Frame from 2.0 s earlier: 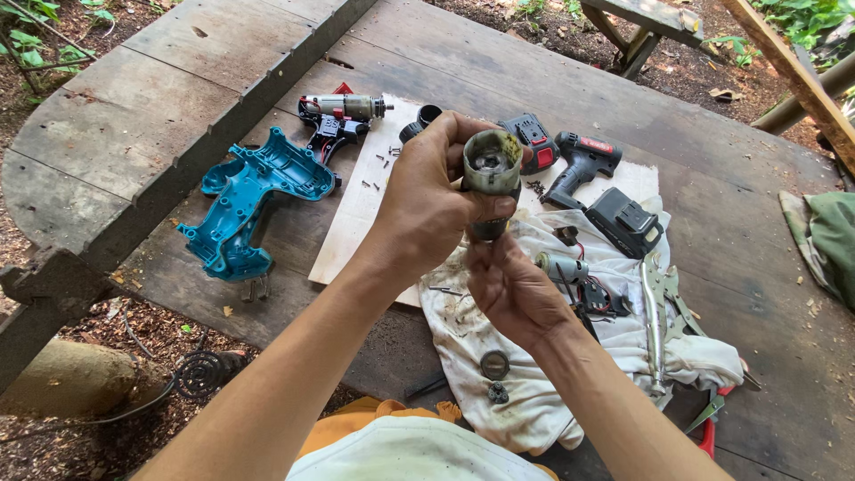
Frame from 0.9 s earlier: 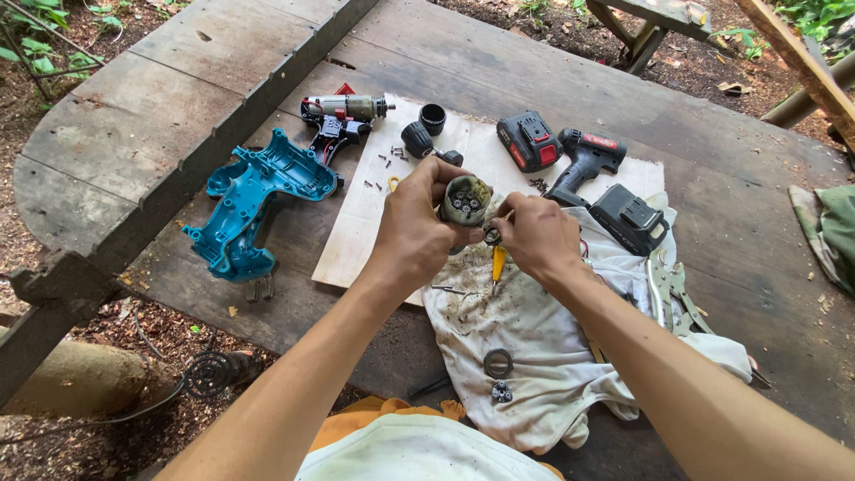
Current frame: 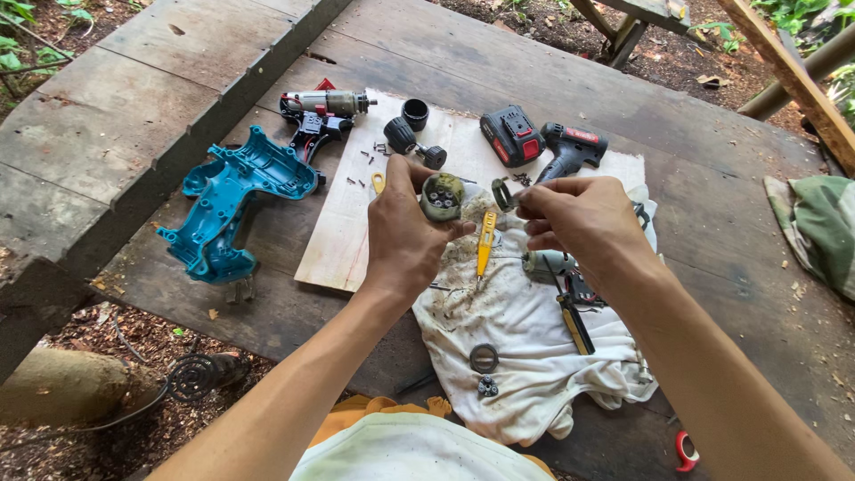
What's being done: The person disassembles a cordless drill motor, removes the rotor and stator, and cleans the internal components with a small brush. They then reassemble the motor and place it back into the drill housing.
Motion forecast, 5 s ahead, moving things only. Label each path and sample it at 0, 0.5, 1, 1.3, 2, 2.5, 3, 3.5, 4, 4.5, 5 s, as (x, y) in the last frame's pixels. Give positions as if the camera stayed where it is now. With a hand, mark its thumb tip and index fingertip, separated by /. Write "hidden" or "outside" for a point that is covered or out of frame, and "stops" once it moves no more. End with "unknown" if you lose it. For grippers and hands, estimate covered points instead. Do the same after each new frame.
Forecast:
greasy cylindrical gearbox housing: (442, 198) (451, 216) (445, 222) (443, 215) (446, 220) (448, 221) (443, 220) (437, 217) (440, 217) stops
metal ring gear: (502, 195) (452, 210) (445, 215) (446, 207) (449, 212) (451, 215) (446, 210) (439, 208) (442, 208) (443, 212) hidden
left hand: (481, 222)/(432, 179) (477, 220)/(438, 198) (473, 227)/(436, 207) (470, 227)/(440, 196) (459, 233)/(444, 190) (451, 231)/(441, 200) (451, 230)/(443, 190) (448, 232)/(433, 183) (449, 230)/(438, 185) (451, 234)/(437, 189) (457, 240)/(440, 194)
right hand: (524, 192)/(518, 202) (477, 208)/(477, 215) (465, 219)/(473, 217) (467, 224)/(464, 203) (468, 218)/(466, 211) (471, 220)/(462, 216) (468, 216)/(464, 204) (463, 214)/(456, 197) (472, 206)/(453, 203) (467, 221)/(458, 210) (466, 229)/(459, 218)

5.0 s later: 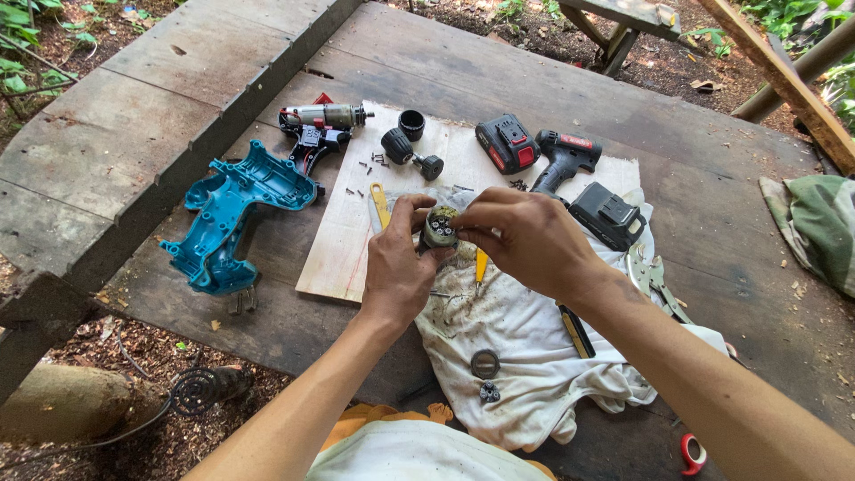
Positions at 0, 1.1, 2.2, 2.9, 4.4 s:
greasy cylindrical gearbox housing: (441, 227) (418, 206) (428, 231) (442, 231) (448, 243)
dark steel ring: (485, 363) (485, 363) (485, 363) (482, 361) (451, 236)
left hand: (453, 247)/(435, 202) (440, 239)/(422, 203) (446, 262)/(428, 222) (454, 263)/(442, 224) (465, 263)/(453, 228)
right hand: (460, 236)/(453, 224) (492, 265)/(489, 256) (502, 291)/(501, 286) (469, 369)/(499, 346) (446, 245)/(469, 214)

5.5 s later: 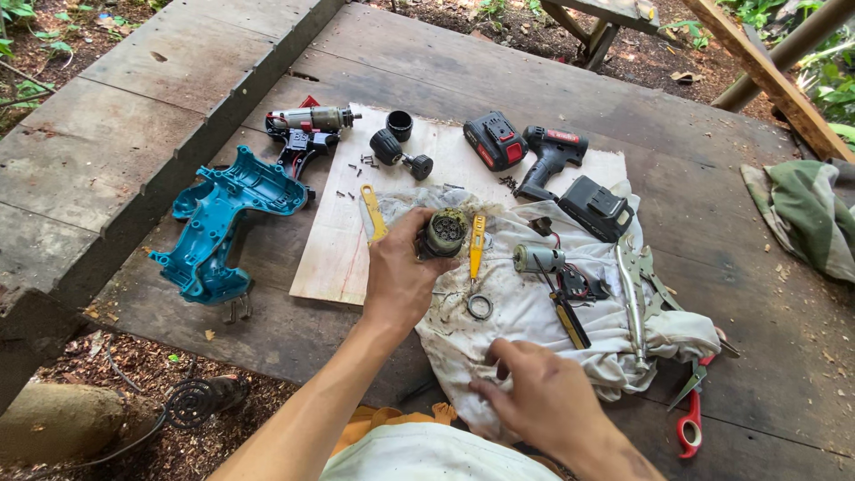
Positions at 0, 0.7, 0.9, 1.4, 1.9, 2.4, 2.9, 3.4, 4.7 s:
planetary gear carrier: (484, 390) (484, 390) (484, 390) (484, 390) (484, 360) (485, 333) (488, 334) hidden (446, 237)
right hand: (476, 387)/(493, 360) (482, 335)/(482, 323) (489, 329)/(491, 318) (491, 287)/(496, 279) (487, 331)/(497, 315) (489, 343)/(498, 325) (494, 278)/(503, 277) (485, 343)/(494, 320) (452, 228)/(450, 214)

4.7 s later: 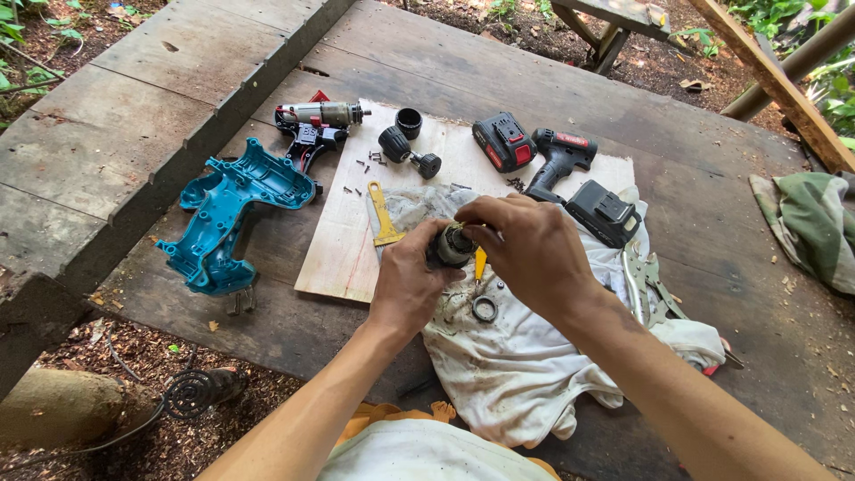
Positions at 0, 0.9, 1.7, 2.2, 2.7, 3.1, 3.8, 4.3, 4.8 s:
greasy cylindrical gearbox housing: (453, 246) (450, 246) (447, 246) (447, 246) (448, 236) (457, 181) (448, 177) (437, 213) (437, 215)
planetary gear carrier: (458, 238) (457, 238) (454, 238) (454, 238) (454, 224) (459, 164) (447, 190) (440, 207) (441, 208)
left hand: (467, 271)/(457, 228) (466, 269)/(456, 231) (465, 271)/(453, 235) (464, 268)/(454, 231) (464, 260)/(446, 220) (476, 212)/(455, 179) (468, 197)/(446, 166) (454, 227)/(433, 206) (456, 232)/(434, 209)
right hand: (465, 229)/(464, 215) (465, 244)/(460, 226) (459, 244)/(464, 223) (466, 239)/(461, 222) (463, 222)/(452, 214) (474, 154)/(452, 151) (459, 164)/(449, 154) (449, 212)/(439, 195) (443, 207)/(453, 199)

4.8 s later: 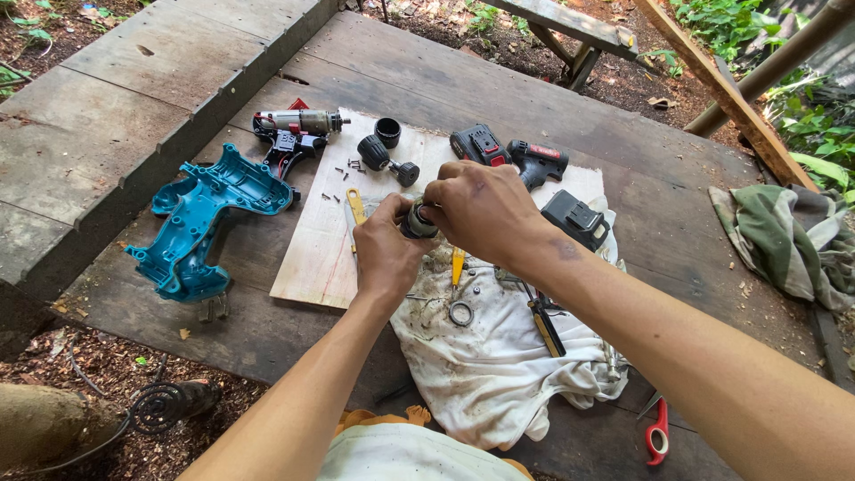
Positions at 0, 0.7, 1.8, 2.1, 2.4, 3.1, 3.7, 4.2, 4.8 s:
right hand: (425, 212)/(436, 206) (427, 217)/(432, 204) (442, 220)/(426, 204) (438, 218)/(433, 201) (442, 217)/(429, 202) (442, 203)/(436, 197) (438, 201)/(431, 197) (434, 197)/(427, 191) (433, 204)/(441, 195)

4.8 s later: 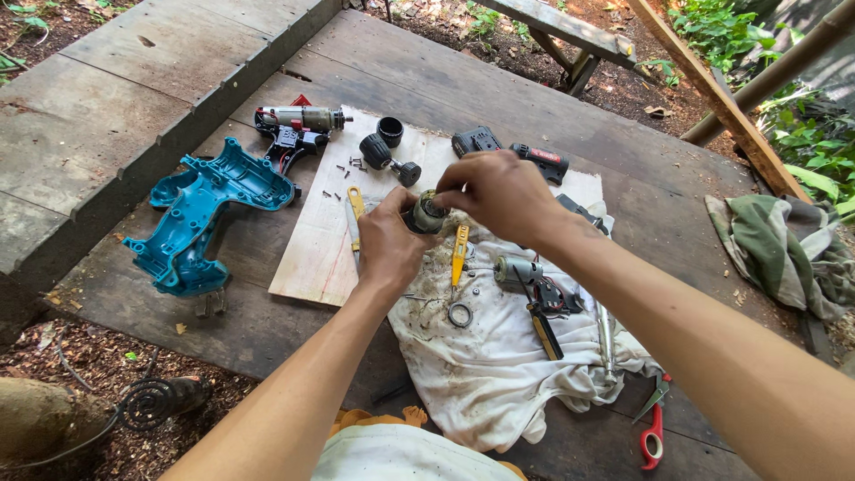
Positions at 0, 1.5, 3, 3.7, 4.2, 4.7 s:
right hand: (438, 203)/(445, 194) (430, 206)/(429, 196) (427, 204)/(430, 200) (480, 281)/(489, 279) (478, 274)/(486, 272) (444, 216)/(445, 208)

